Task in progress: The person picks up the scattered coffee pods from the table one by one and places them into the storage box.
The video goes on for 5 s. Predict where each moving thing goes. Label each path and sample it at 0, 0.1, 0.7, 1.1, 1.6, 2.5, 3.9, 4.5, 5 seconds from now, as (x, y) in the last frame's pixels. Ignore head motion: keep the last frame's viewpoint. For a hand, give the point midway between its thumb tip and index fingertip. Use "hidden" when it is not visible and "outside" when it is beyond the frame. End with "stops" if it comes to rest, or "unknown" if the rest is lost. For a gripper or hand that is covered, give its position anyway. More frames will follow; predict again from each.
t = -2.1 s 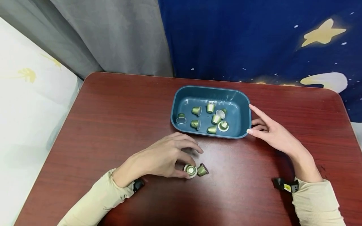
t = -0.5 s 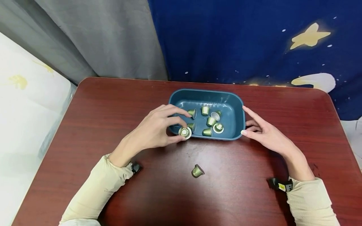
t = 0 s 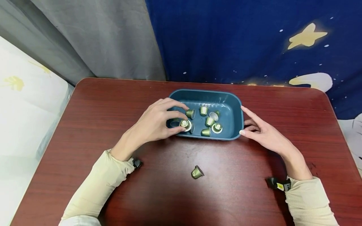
left hand: (183, 125) (183, 124) (183, 121) (184, 120) (184, 119) (184, 118) (189, 124) (193, 137) (197, 151)

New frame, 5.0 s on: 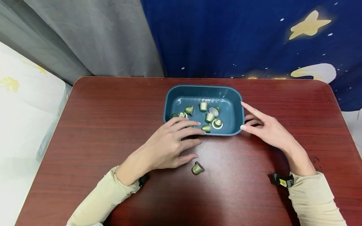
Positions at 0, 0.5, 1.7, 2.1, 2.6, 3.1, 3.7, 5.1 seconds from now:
green coffee pod: (197, 168) (197, 168) (198, 170) (198, 170) (198, 170) (197, 170) (199, 173) (198, 152)
left hand: (196, 148) (195, 154) (195, 174) (196, 172) (195, 172) (195, 171) (196, 175) (194, 152)

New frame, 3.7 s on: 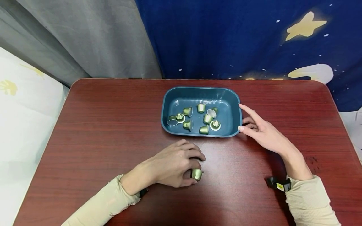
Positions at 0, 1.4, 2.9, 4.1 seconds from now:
green coffee pod: (197, 175) (196, 153) (195, 131) (193, 117)
left hand: (194, 177) (192, 154) (194, 132) (192, 119)

